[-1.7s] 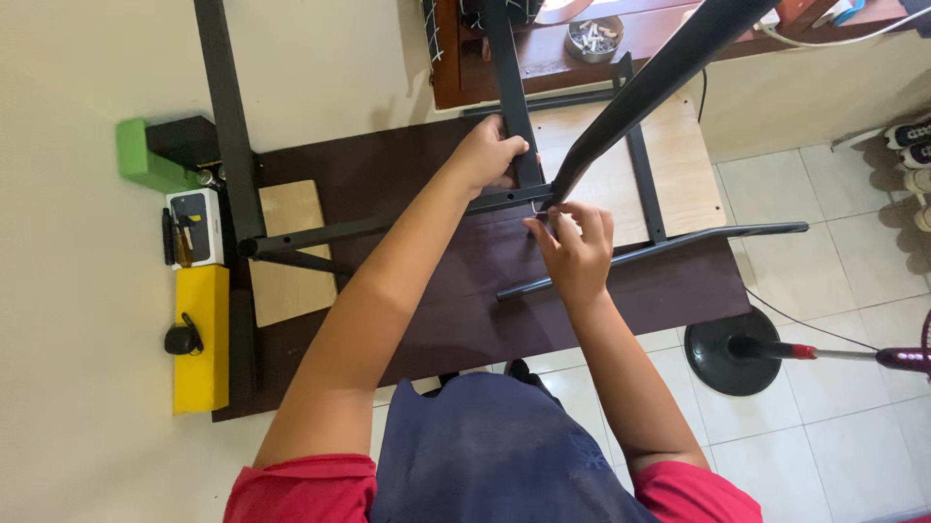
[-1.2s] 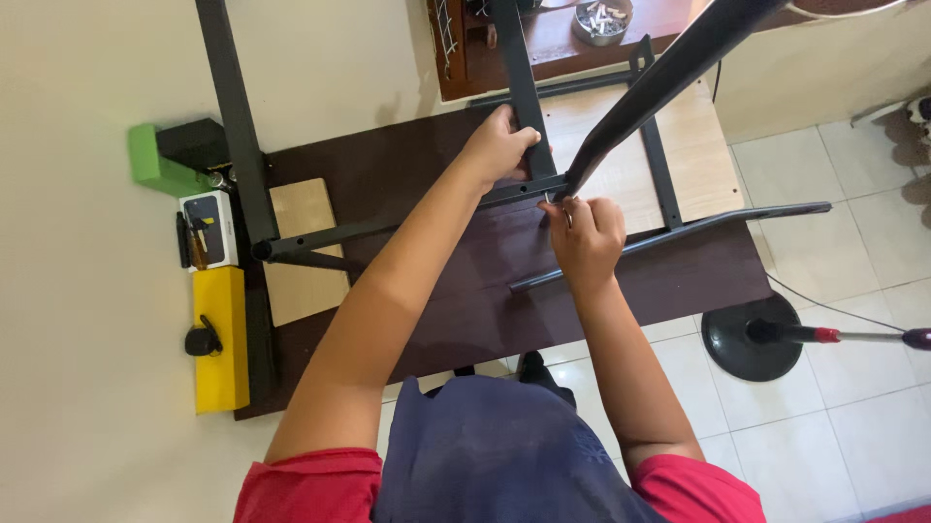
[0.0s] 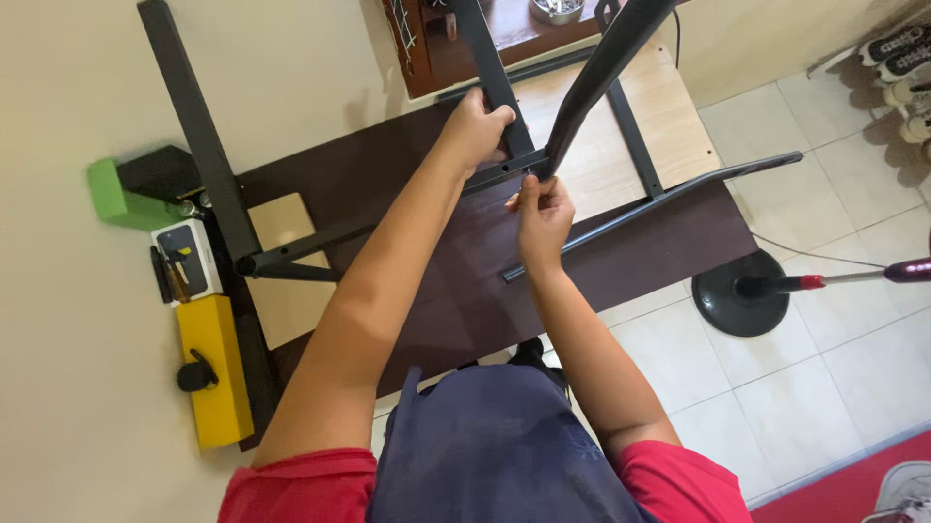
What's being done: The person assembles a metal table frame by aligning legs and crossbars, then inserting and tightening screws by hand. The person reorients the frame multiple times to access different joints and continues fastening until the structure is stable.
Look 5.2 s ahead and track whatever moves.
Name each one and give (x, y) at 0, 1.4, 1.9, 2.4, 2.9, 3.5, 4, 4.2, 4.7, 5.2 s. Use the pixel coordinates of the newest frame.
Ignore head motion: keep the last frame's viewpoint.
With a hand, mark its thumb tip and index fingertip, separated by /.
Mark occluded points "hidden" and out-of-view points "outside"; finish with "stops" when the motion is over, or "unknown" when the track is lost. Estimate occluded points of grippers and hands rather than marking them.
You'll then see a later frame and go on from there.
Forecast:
small hex key: (527, 173) (543, 201) (536, 193) hidden hidden hidden (525, 182) stops
right hand: (530, 176)/(527, 191) (526, 202)/(532, 199) (538, 191)/(539, 184) (529, 187)/(528, 183) (531, 189)/(525, 181) (531, 186)/(533, 177) (525, 180)/(542, 183) (522, 187)/(546, 188) (525, 175)/(545, 191) (517, 186)/(528, 177)

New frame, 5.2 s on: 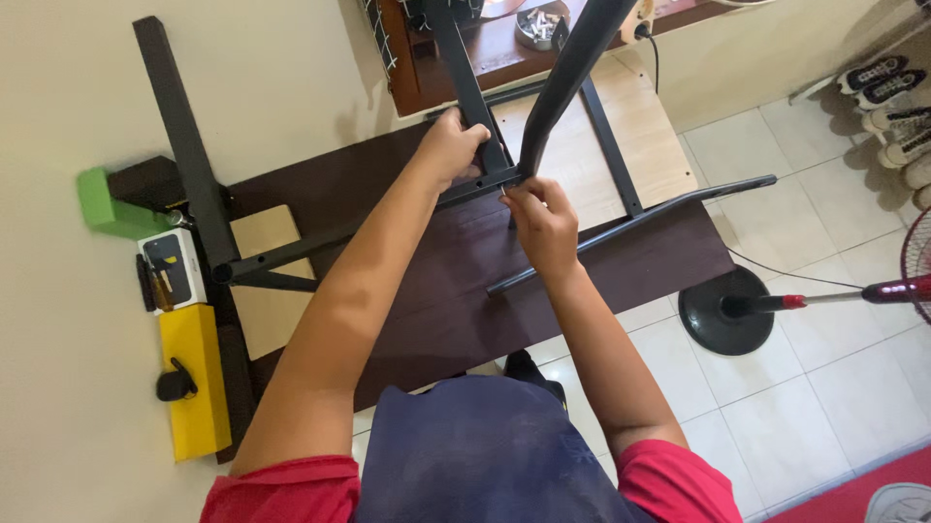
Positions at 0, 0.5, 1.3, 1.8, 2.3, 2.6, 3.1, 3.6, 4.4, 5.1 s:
black metal frame with crossbars attached: (349, 235) (363, 225) (417, 247) (569, 332) (680, 444) (698, 465) (735, 351) (749, 332) (615, 334) (481, 295)
small hex key: (506, 193) (586, 160) hidden hidden hidden hidden hidden hidden hidden hidden
left hand: (485, 131)/(486, 123) (487, 119)/(488, 123) (247, 261)/(279, 253) (409, 389)/(414, 360) (633, 516)/(608, 493) outside/(659, 507) (819, 452)/(792, 430) (898, 403)/(868, 384) (470, 442)/(452, 447) (403, 420)/(409, 431)
right hand: (502, 197)/(511, 189) (567, 161)/(568, 164) (554, 166)/(585, 174) (748, 182)/(758, 197) (715, 426)/(702, 420) (701, 497)/(697, 484) (746, 474)/(713, 445) (755, 417)/(754, 400) (764, 386)/(725, 402) (599, 341)/(610, 340)

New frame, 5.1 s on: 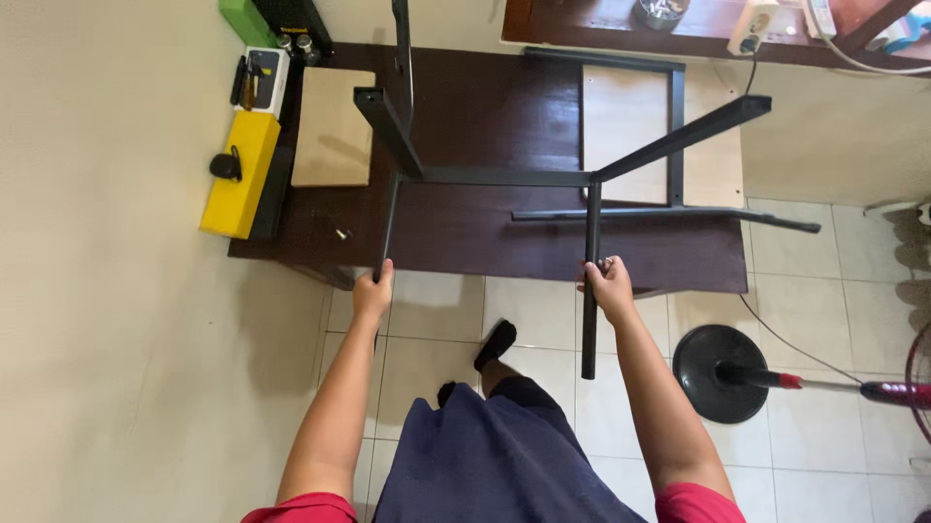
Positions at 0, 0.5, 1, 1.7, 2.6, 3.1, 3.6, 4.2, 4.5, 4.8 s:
black metal frame with crossbars attached: (498, 176) (480, 145) (479, 151) stops
black H-shaped metal side frame: (675, 141) (675, 141) (675, 141) (675, 141) (675, 141) (675, 141) (675, 141) (680, 139) (683, 145) (700, 145)
left hand: (389, 257)/(389, 277) (382, 216)/(386, 251) (383, 214)/(384, 244) (391, 216)/(389, 245) (391, 215)/(393, 250) (389, 217)/(392, 246) (390, 219)/(393, 249) (386, 220)/(387, 248) stops
right hand: (587, 261)/(597, 264) (564, 211)/(577, 209) (559, 212)/(575, 209) (565, 212)/(578, 211) (561, 214)/(578, 215) (596, 194)/(582, 210) (619, 218)/(611, 214) (626, 198)/(633, 214) (649, 204)/(656, 213) (683, 204)/(682, 213)

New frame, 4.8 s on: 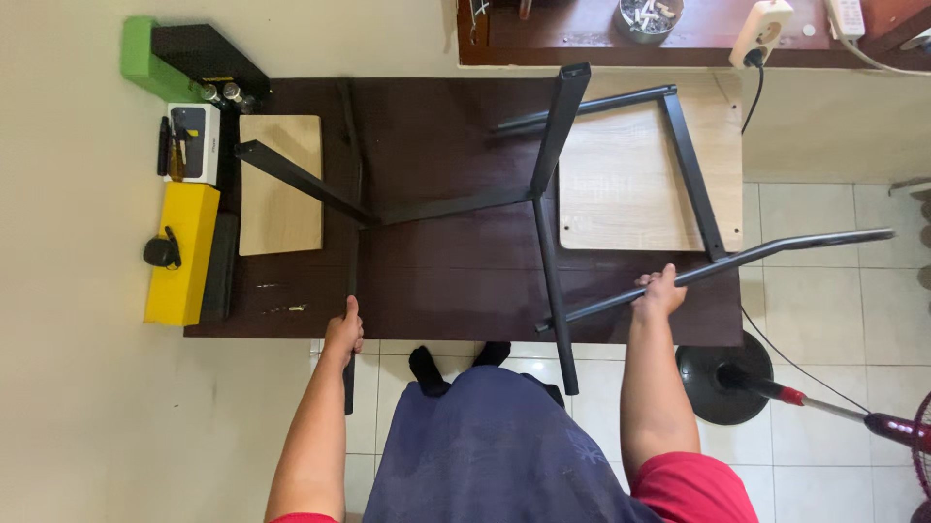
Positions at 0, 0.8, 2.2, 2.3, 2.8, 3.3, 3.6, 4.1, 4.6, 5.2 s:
black H-shaped metal side frame: (692, 174) (822, 215) (653, 265) (639, 285) (668, 470) outside outside outside outside (461, 314)
left hand: (353, 296)/(356, 326) (352, 299)/(359, 331) (324, 350)/(382, 341) (355, 409)/(403, 383) outside outside outside outside (413, 444)/(436, 412) (273, 375)/(291, 337)
right hand: (671, 259)/(670, 269) (762, 328)/(756, 337) (701, 386)/(708, 386) (701, 393)/(709, 395) (738, 417)/(740, 413) outside outside outside outside (663, 304)/(690, 238)

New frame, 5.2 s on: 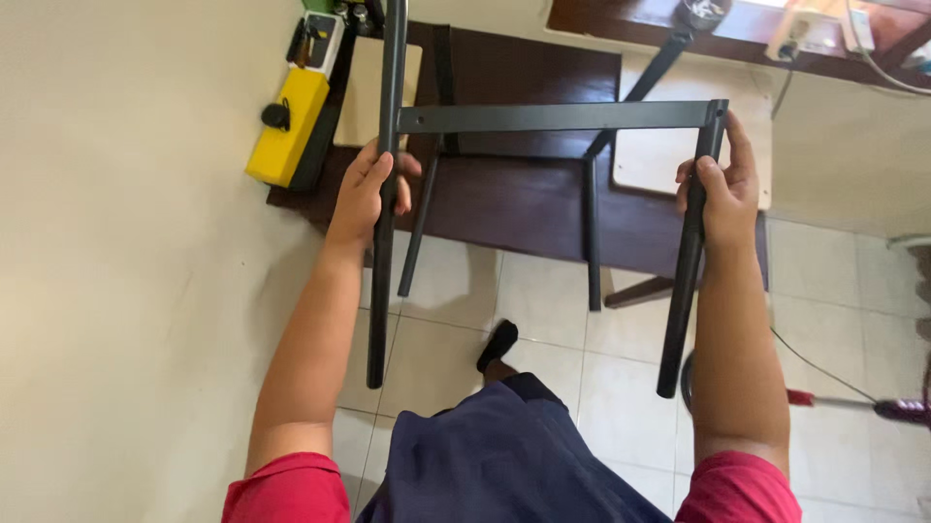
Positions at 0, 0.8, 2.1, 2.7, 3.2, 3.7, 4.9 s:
black H-shaped metal side frame: (556, 116) (495, 2) (395, 11) outside outside outside outside
small screw: hidden hidden (364, 166) (373, 144) (503, 17) hidden hidden
left hand: (389, 153)/(404, 134) (345, 15)/(377, 46) (234, 66)/(268, 89) (268, 39)/(295, 68) outside/(398, 26) outside/(402, 25) outside/(395, 23)
right hand: (701, 162)/(728, 113) (629, 29)/outside (370, 166)/(366, 142) (369, 144)/(375, 139) (508, 22)/(506, 21) outside outside

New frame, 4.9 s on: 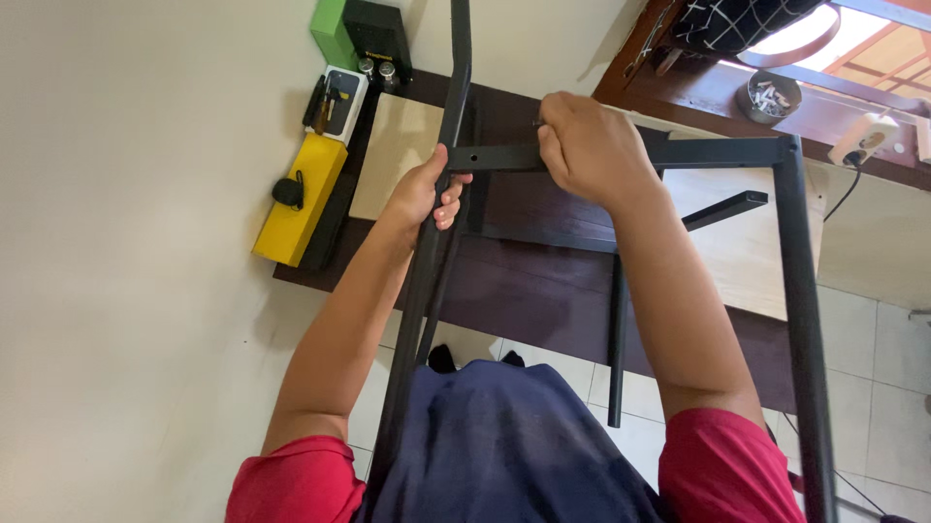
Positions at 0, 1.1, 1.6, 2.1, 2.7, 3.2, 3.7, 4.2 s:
black H-shaped metal side frame: (647, 153) (646, 159) (628, 164) (624, 165) (619, 163) (619, 162) (624, 175) (626, 174)
small screw: hidden (505, 124) (492, 141) (486, 148) hidden hidden hidden hidden
left hand: (435, 144)/(465, 181) (433, 152)/(464, 189) (439, 151)/(469, 189) (446, 148)/(472, 185) (449, 143)/(475, 180) (450, 141)/(474, 177) (456, 149)/(477, 186) (456, 148)/(478, 186)
right hand: (537, 131)/(551, 127) (511, 127)/(503, 103) (491, 145)/(500, 128) (486, 153)/(494, 137) (483, 158)/(493, 145) (485, 160)/(492, 154) (493, 165)/(484, 160) (501, 166)/(490, 165)

